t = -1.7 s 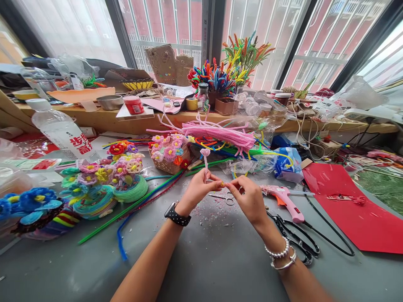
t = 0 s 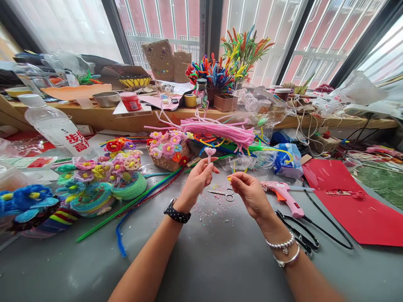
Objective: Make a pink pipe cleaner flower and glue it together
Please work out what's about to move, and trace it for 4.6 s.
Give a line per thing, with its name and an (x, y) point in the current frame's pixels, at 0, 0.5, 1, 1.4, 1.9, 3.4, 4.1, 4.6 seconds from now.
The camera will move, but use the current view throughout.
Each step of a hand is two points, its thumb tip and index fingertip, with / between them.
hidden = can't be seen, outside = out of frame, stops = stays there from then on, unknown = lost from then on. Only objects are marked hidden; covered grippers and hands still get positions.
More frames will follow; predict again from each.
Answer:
pink pipe cleaner flower: (210, 152) (232, 170) (230, 175) (229, 175) (218, 161) (228, 175) (227, 177) (225, 173)
small yellow pipe cleaner ball: (230, 179) (241, 170) (235, 171) hidden hidden hidden hidden hidden
left hand: (215, 163)/(218, 160) (228, 178)/(231, 182) (229, 179)/(231, 183) (228, 179)/(230, 183) (216, 166)/(219, 167) (231, 178)/(228, 175) (230, 183)/(228, 181) (227, 174)/(225, 174)
right hand: (230, 179)/(230, 181) (244, 171)/(242, 169) (236, 176)/(234, 177) (235, 177)/(232, 176) (223, 183)/(224, 187) (233, 176)/(232, 176) (230, 180)/(230, 179) (232, 175)/(230, 177)

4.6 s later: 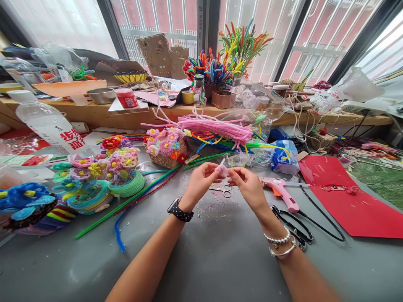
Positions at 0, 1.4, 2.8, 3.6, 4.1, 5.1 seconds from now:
pink pipe cleaner flower: (222, 170) (227, 176) (206, 163) (198, 158) (200, 158) (203, 162)
left hand: (225, 171)/(222, 171) (226, 174)/(225, 179) (204, 163)/(208, 162) (199, 160)/(202, 158) (200, 162)/(203, 161) (203, 165)/(206, 162)
right hand: (229, 172)/(227, 174) (231, 174)/(229, 185) (222, 181)/(224, 191) (251, 183)/(251, 187) (274, 196)/(284, 196) (280, 188)/(288, 185)

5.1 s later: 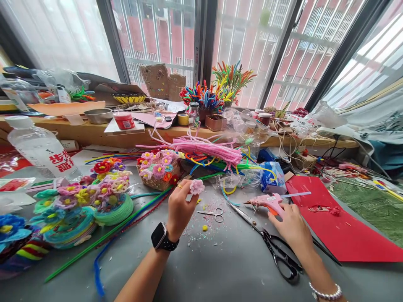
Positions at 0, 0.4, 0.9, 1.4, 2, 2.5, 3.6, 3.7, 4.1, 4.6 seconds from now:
pink pipe cleaner flower: (196, 187) (199, 188) (199, 188) (199, 187) (198, 187) (201, 191) (204, 199) (203, 199) (195, 191) (172, 182)
pink hot glue gun: (273, 203) (269, 207) (271, 205) (271, 205) (234, 193) (234, 195) (234, 195) (234, 195) (238, 192) (256, 184)
left hand: (196, 190)/(199, 187) (198, 191)/(200, 188) (198, 191)/(201, 187) (198, 190)/(201, 187) (214, 195)/(209, 190) (212, 194)/(211, 195) (206, 198)/(212, 199) (208, 198)/(212, 200) (208, 192)/(207, 201) (188, 183)/(185, 193)
right hand: (271, 211)/(278, 207) (267, 213)/(274, 211) (270, 212)/(275, 207) (271, 213)/(277, 209) (236, 199)/(236, 198) (237, 202)/(237, 201) (238, 203)/(236, 201) (238, 203)/(236, 201) (240, 202)/(241, 199) (262, 192)/(261, 198)

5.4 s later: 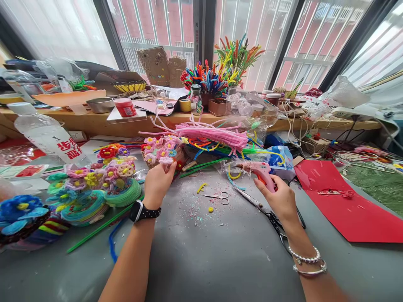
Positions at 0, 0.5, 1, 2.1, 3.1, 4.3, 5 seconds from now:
pink pipe cleaner flower: (166, 163) (210, 172) (216, 176) (216, 176) (197, 175) (186, 183) (187, 185)
pink hot glue gun: (260, 169) (258, 167) (256, 167) (261, 164) (263, 169) (260, 178) (260, 178)
bundle of mostly pink pipe cleaners: (213, 137) (213, 137) (213, 137) (213, 137) (213, 137) (221, 106) (216, 137)
left hand: (174, 164)/(170, 171) (209, 175)/(210, 176) (215, 181)/(214, 183) (214, 181)/(214, 185) (192, 175)/(190, 178) (180, 184)/(179, 183) (181, 186)/(179, 184)
right hand: (255, 180)/(262, 179) (257, 182)/(263, 174) (257, 185)/(265, 171) (253, 185)/(267, 172) (263, 186)/(265, 178) (228, 117)/(230, 109) (212, 156)/(213, 132)

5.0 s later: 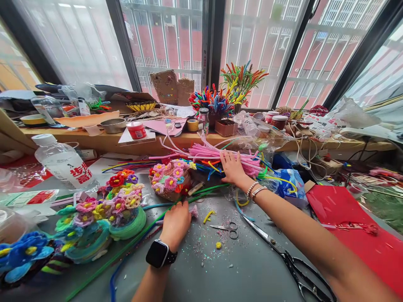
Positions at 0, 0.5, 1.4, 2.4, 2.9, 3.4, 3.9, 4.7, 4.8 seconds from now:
bundle of mostly pink pipe cleaners: (224, 159) (226, 140) (228, 155) (228, 138) (220, 132) (219, 136) (217, 130) (223, 140) (222, 138)
right hand: (220, 179)/(221, 154) (225, 135)/(223, 134) (231, 158)/(229, 150) (229, 135)/(227, 134) (218, 128)/(216, 127) (213, 135)/(209, 132) (210, 132)/(205, 130) (218, 141)/(215, 139) (217, 140)/(214, 138)

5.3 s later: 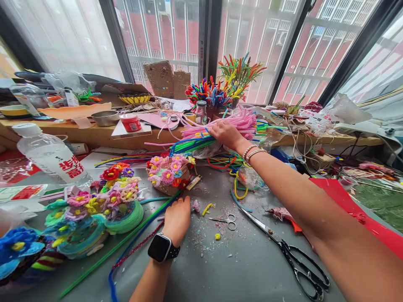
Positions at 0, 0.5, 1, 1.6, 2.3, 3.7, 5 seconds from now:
pink pipe cleaner flower: (195, 206) (195, 205) (195, 206) (195, 206) (195, 206) (204, 210) (205, 209)
bundle of mostly pink pipe cleaners: (220, 131) (219, 131) (221, 132) (222, 135) (224, 153) (219, 165) (218, 162)
left hand: (181, 209)/(187, 204) (181, 208)/(187, 203) (182, 209)/(187, 205) (185, 209)/(187, 205) (185, 209)/(187, 204) (198, 207)/(199, 206) unknown
right hand: (214, 133)/(210, 130) (214, 132)/(210, 130) (215, 133)/(211, 130) (216, 135)/(213, 132) (229, 155)/(223, 149) (225, 178)/(219, 164) (221, 178)/(219, 176)

